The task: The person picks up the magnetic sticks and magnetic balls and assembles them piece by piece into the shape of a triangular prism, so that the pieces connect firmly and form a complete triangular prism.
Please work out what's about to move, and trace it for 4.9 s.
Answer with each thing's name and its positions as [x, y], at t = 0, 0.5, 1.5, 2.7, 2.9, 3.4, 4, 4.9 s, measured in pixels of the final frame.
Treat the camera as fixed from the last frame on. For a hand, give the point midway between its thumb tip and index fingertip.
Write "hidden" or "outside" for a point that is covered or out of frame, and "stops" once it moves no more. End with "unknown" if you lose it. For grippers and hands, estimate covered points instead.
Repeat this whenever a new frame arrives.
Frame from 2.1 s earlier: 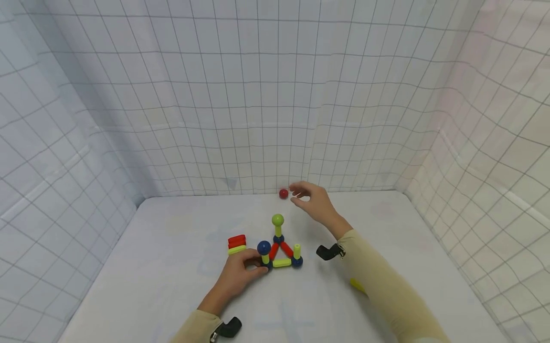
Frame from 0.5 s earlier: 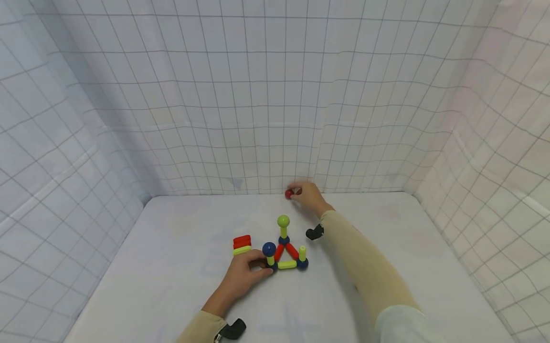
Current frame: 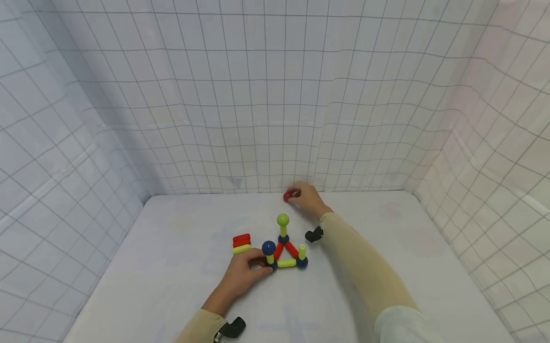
red magnetic ball: [287, 197] [289, 193] [298, 193] [314, 218] [313, 221] [310, 226] [304, 237] [302, 240]
right hand: [279, 196] [281, 194] [290, 192] [307, 217] [306, 221] [302, 226] [297, 237] [294, 242]

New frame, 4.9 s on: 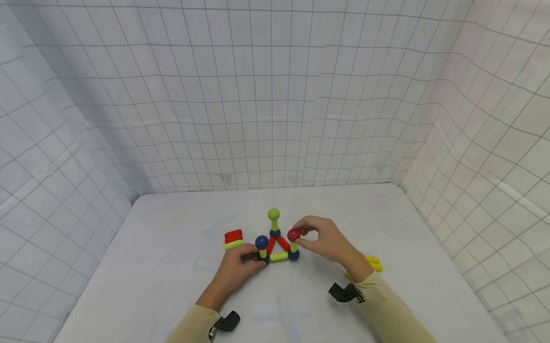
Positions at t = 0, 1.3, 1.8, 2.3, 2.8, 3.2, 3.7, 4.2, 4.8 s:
long yellow magnetic stick: [371, 258] [371, 258] [361, 258] [360, 254] [359, 253] [347, 230] [319, 211] [288, 208] [276, 233]
right hand: [286, 236] [351, 235] [349, 252] [349, 254] [347, 253] [336, 230] [309, 212] [280, 209] [267, 232]

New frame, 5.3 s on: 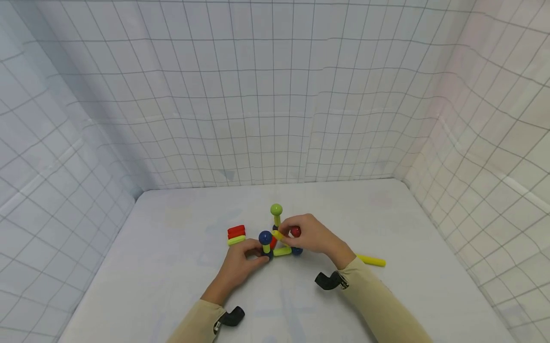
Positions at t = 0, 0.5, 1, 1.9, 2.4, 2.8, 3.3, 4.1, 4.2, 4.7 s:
short lime green magnetic stick: [236, 240] [236, 240] [236, 240] [236, 240] [236, 240] [239, 241] [242, 244] [241, 248] [241, 248] [249, 227]
left hand: [260, 254] [260, 254] [260, 253] [259, 252] [244, 236] [228, 237] [230, 246] [233, 250] [233, 249] [242, 228]
right hand: [272, 238] [273, 240] [273, 241] [279, 238] [290, 250] stops

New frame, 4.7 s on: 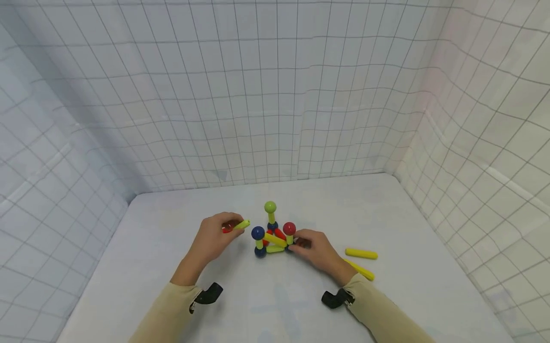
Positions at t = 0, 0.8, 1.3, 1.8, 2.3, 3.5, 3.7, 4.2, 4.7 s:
red magnetic ball: [289, 229] [289, 229] [289, 229] [289, 229] [289, 229] [275, 239] [269, 239] [264, 239] [265, 238]
short lime green magnetic stick: [242, 226] [272, 227] [275, 229] [275, 230] [274, 230] [269, 226] stops
left hand: [235, 227] [267, 228] [268, 231] [268, 233] [242, 222] [255, 227] [255, 225] [254, 226] [253, 248]
right hand: [280, 245] [281, 245] [280, 244] [281, 244] [282, 245] [271, 254] [267, 256] [262, 259] [293, 244]

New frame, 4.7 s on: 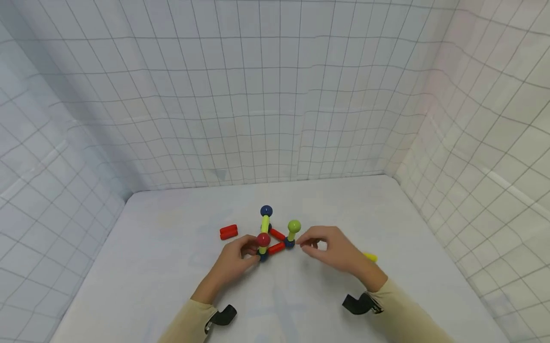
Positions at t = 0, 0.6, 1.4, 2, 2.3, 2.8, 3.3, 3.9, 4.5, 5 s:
long yellow magnetic stick: [370, 256] [370, 256] [357, 255] [344, 227] [322, 208] [282, 210] [277, 231] [275, 238] stops
right hand: [291, 245] [348, 239] [349, 256] [335, 229] [315, 210] [275, 212] [269, 230] [267, 239] stops

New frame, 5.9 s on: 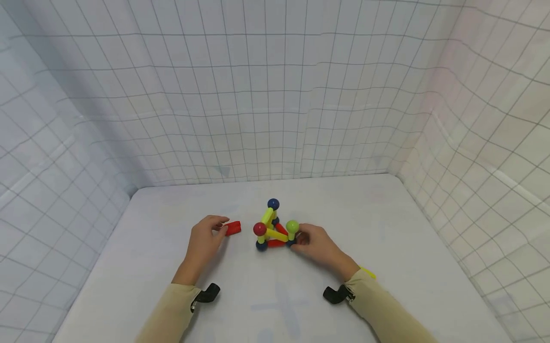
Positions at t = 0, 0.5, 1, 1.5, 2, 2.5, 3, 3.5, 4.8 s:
red magnetic ball: [260, 229] [260, 229] [260, 229] [260, 229] [260, 229] [260, 229] [260, 229] [260, 229] [267, 207]
short lime green magnetic stick: [267, 215] [267, 215] [267, 215] [267, 215] [267, 215] [267, 215] [267, 215] [267, 215] [279, 215]
short red magnetic stick: [234, 231] [236, 231] [236, 234] [239, 231] [263, 215] [276, 227] [276, 227] [275, 227] [263, 221]
left hand: [220, 224] [224, 231] [228, 235] [231, 231] [255, 216] [270, 230] [270, 230] [241, 219] [254, 221]
right hand: [282, 242] [282, 242] [283, 243] [282, 240] [281, 241] [280, 240] [280, 239] [281, 240] [260, 257]

